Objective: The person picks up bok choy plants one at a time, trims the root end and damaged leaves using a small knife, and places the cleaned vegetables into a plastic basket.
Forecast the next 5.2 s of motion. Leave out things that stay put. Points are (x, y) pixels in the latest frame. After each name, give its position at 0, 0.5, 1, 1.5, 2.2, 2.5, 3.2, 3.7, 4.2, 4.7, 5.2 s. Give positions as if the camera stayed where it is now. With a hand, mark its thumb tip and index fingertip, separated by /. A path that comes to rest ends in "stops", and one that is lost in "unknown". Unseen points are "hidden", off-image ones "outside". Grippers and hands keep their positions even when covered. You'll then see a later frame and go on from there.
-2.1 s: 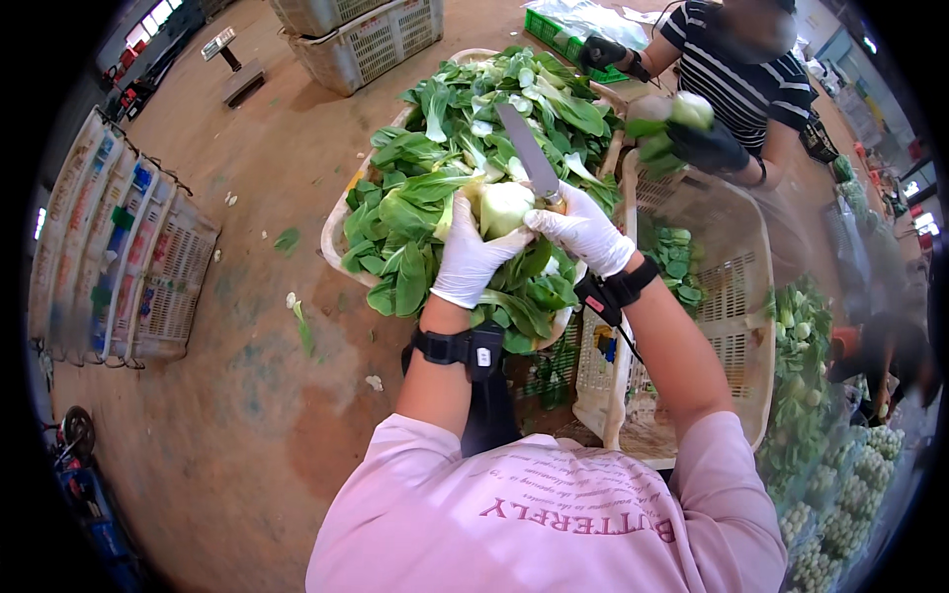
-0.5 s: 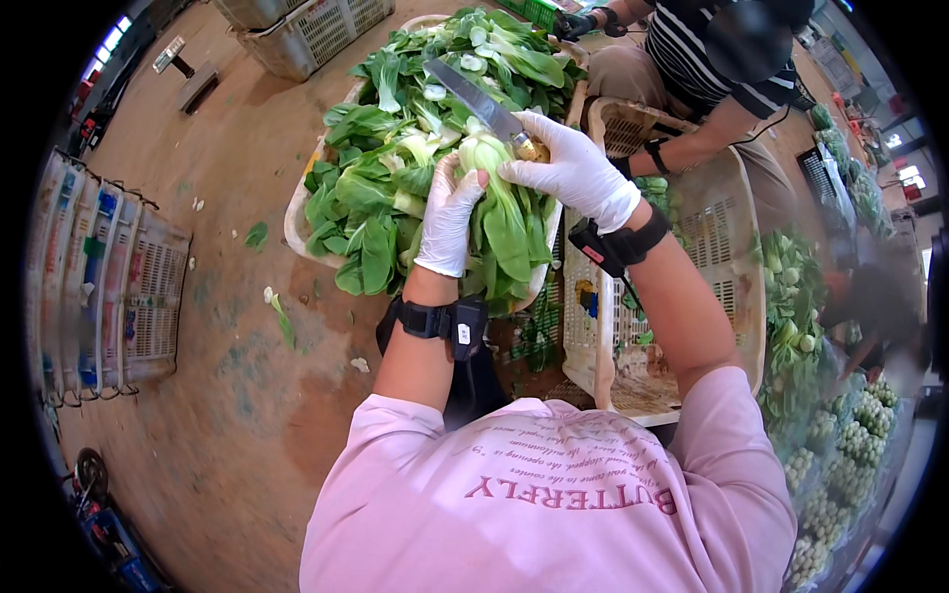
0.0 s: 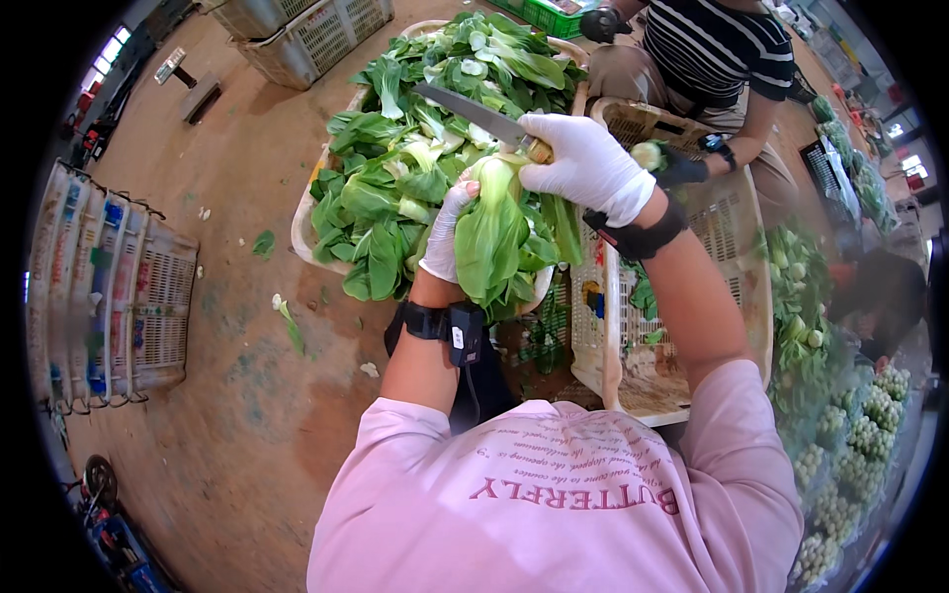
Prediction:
small knife with wooden handle: (486, 120) (517, 57) (465, 128) (499, 139) (497, 131) (585, 97) (538, 152) (647, 186) (794, 292) (700, 267) (672, 290)
bok choy plant: (495, 219) (455, 207) (477, 203) (498, 205) (486, 202) (413, 193) (436, 237) (529, 196) (769, 295) hidden hidden
left hand: (473, 184)/(497, 166) (428, 177)/(494, 185) (441, 177)/(442, 149) (476, 181)/(451, 151) (463, 181)/(425, 148) (358, 190)/(386, 156) (384, 200)/(451, 131) (504, 224)/(489, 145) (589, 250)/(580, 201) (638, 294)/(642, 249) (630, 301)/(632, 257)
right hand: (524, 170)/(513, 136) (509, 101)/(513, 89) (476, 194)/(491, 172) (503, 196)/(502, 178) (499, 198)/(505, 192) (544, 144)/(540, 126) (525, 204)/(515, 186) (612, 215)/(627, 182) (777, 304)/(780, 288) (694, 277)/(698, 284) (655, 282)/(653, 293)

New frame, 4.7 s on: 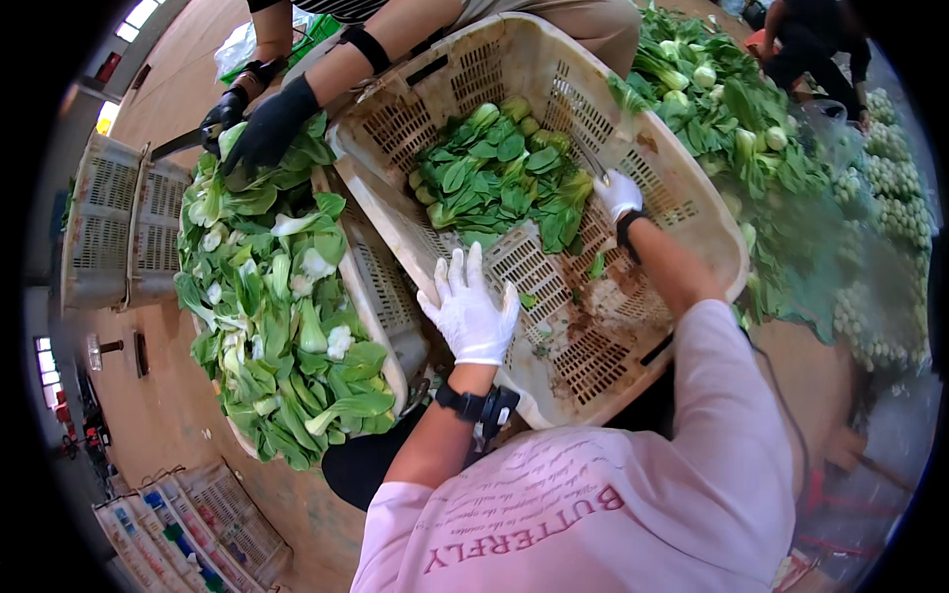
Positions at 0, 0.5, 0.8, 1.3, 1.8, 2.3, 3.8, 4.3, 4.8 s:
small knife with wooden handle: (592, 163) (588, 198) (608, 183) (367, 324) (229, 408) (224, 367) (190, 307) (285, 266) (209, 303)
large bok choy plant: (565, 208) (558, 207) (569, 187) (300, 341) (231, 375) (251, 370) (288, 350) (312, 324) (274, 374)
left hand: (509, 289)/(474, 245) (507, 303)/(472, 260) (508, 286)/(470, 247) (333, 358)/(272, 308) (243, 378)/(218, 372) (249, 362)/(224, 373) (262, 350)/(242, 343) (301, 337)/(283, 330) (231, 377)/(232, 349)
right hand: (591, 179)/(603, 180) (564, 206)/(572, 216) (576, 195)/(583, 199) (364, 357)/(330, 300) (244, 388)/(233, 384) (238, 343)/(234, 335) (207, 327)/(213, 317) (288, 296)/(307, 276) (221, 341)/(213, 325)

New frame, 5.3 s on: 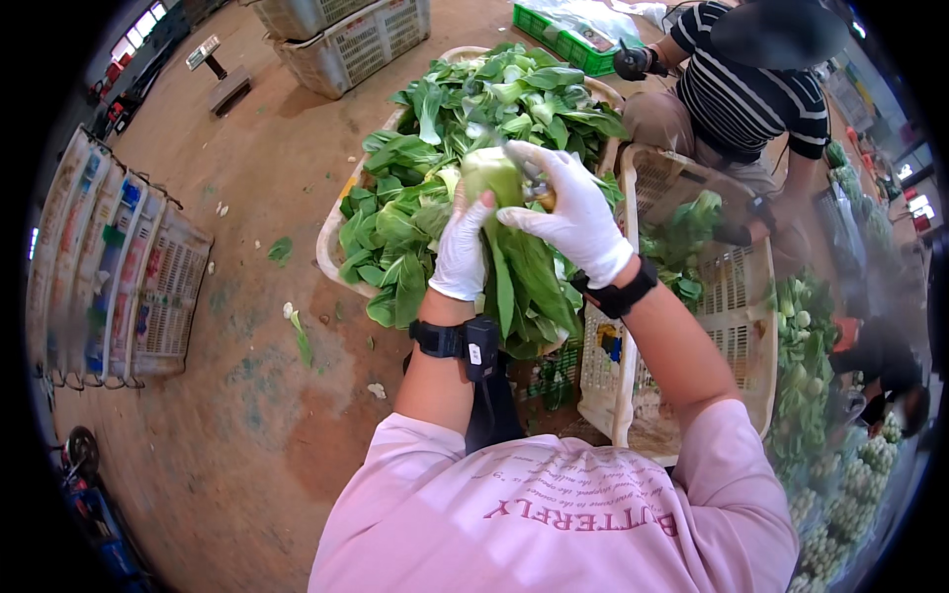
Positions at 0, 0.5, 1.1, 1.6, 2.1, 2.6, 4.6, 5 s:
small knife with wooden handle: (529, 175) (511, 166) (477, 198) (457, 183) (513, 138) (571, 151) (626, 216) (610, 232)
large bok choy plant: (507, 230) (494, 243) (491, 230) (481, 229) (476, 209) (496, 205) (503, 173) (537, 174)
left hand: (481, 190)/(487, 167) (493, 193)/(466, 178) (483, 200)/(471, 177) (477, 197)/(451, 169) (498, 203)/(457, 171) (524, 211)/(471, 172) (547, 217)/(545, 194) (545, 211)/(562, 204)
right hand: (509, 209)/(520, 155) (507, 171)/(504, 150) (520, 193)/(518, 179) (495, 180)/(505, 173) (551, 154)/(553, 148) (584, 157)/(584, 157) (573, 251)/(612, 184) (609, 234)/(586, 223)

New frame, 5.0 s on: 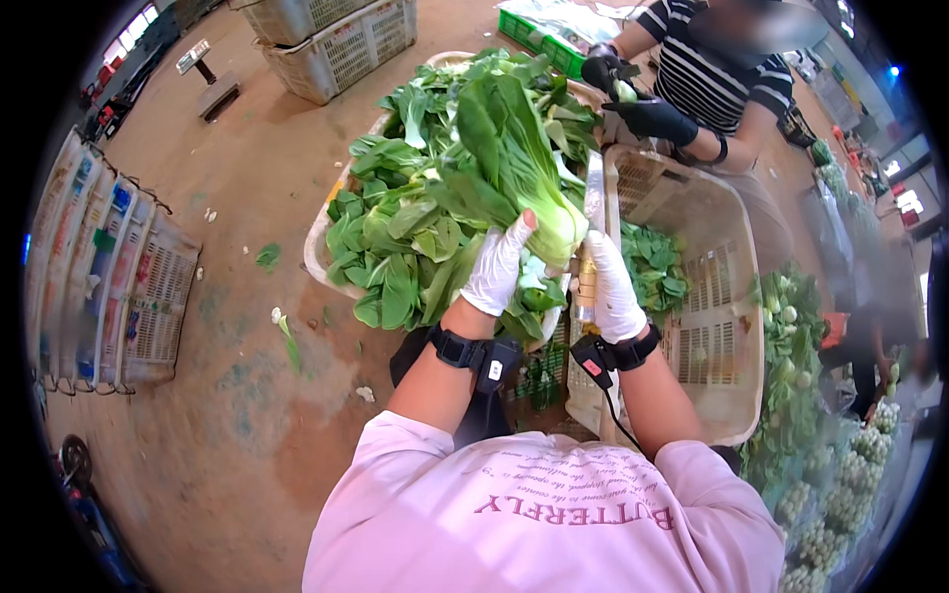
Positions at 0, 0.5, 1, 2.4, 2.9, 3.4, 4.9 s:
small knife with wooden handle: (592, 230) (595, 239) (641, 249) hidden hidden (664, 335) (539, 155)
large bok choy plant: (519, 175) (550, 186) (581, 257) hidden hidden hidden hidden
bok choy plant: hidden hidden hidden hidden (651, 298) (644, 332) (494, 233)
left hand: (526, 210)/(543, 204) (548, 233)/(552, 207) (551, 248)/(543, 177) (643, 352)/(650, 331) (643, 349)/(642, 330) (645, 344)/(642, 326) (522, 238)/(494, 200)
right hand: (590, 232)/(568, 222) (594, 245)/(570, 236) (608, 288)/(613, 253) (649, 298)/(646, 310) (635, 294)/(641, 310) (662, 325)/(649, 328) (534, 219)/(523, 184)

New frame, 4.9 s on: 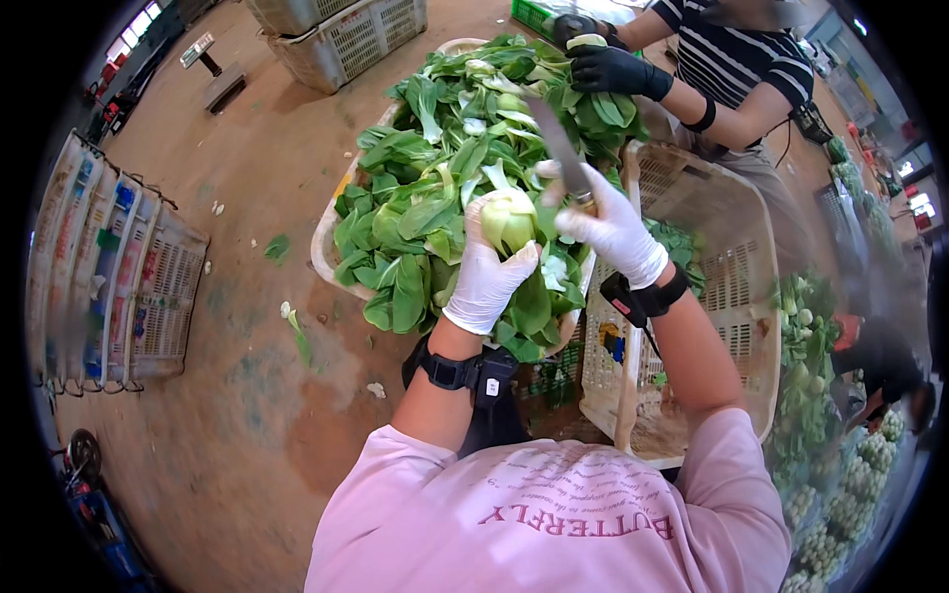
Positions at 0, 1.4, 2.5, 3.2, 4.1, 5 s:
small knife with wooden handle: (560, 151) (539, 217) (493, 228) (634, 209) hidden (746, 302)
bok choy plant: hidden hidden hidden hidden (666, 289) (711, 307)
left hand: (542, 241)/(512, 199) (519, 233)/(502, 201) (524, 232)/(505, 214) (518, 215)/(499, 195) (627, 367)/(640, 350) (651, 326)/(652, 318)
right hand: (555, 221)/(543, 182) (575, 243)/(570, 224) (542, 228)/(543, 220) (630, 246)/(621, 239) (681, 293)/(669, 312) (720, 313)/(723, 306)

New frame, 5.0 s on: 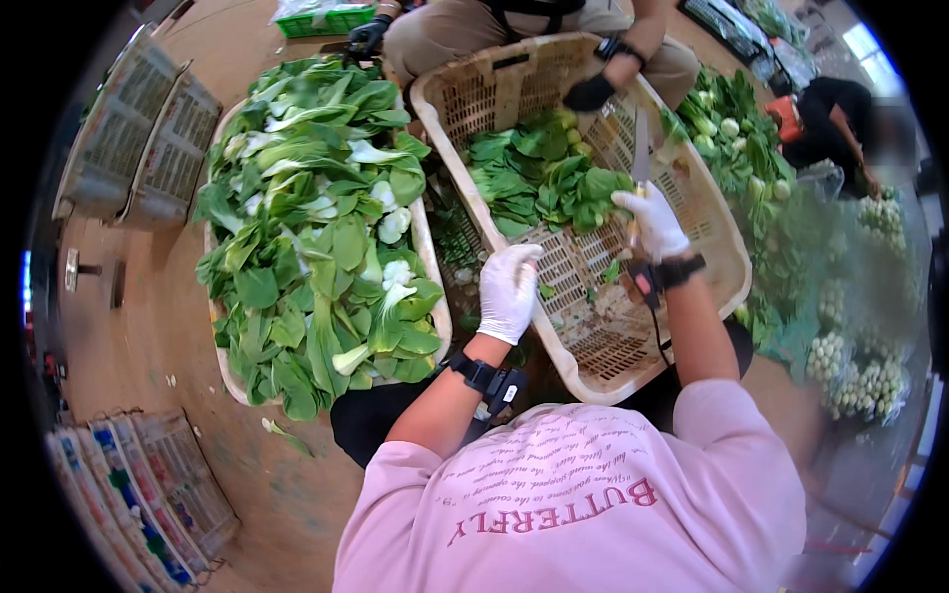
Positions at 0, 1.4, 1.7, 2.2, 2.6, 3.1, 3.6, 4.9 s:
small knife with wooden handle: (639, 166) (315, 222) (316, 238) (273, 67) (323, 200) (398, 244) (399, 152) (479, 170)
bok choy plant: (601, 194) (341, 279) (356, 301) (346, 288) (379, 294) (446, 305) (451, 264) (423, 235)
left hand: (535, 262)/(535, 251) (354, 291)/(324, 244) (377, 294)/(332, 253) (325, 305)/(309, 247) (321, 296)/(310, 249) (392, 304)/(387, 272) (295, 275)/(242, 279) (405, 301)/(394, 299)
right hand: (614, 196)/(615, 185) (336, 270)/(325, 227) (345, 295)/(331, 254) (256, 112)/(266, 85) (348, 248)/(340, 234) (416, 290)/(390, 259) (445, 182)/(385, 197) (461, 178)/(438, 164)

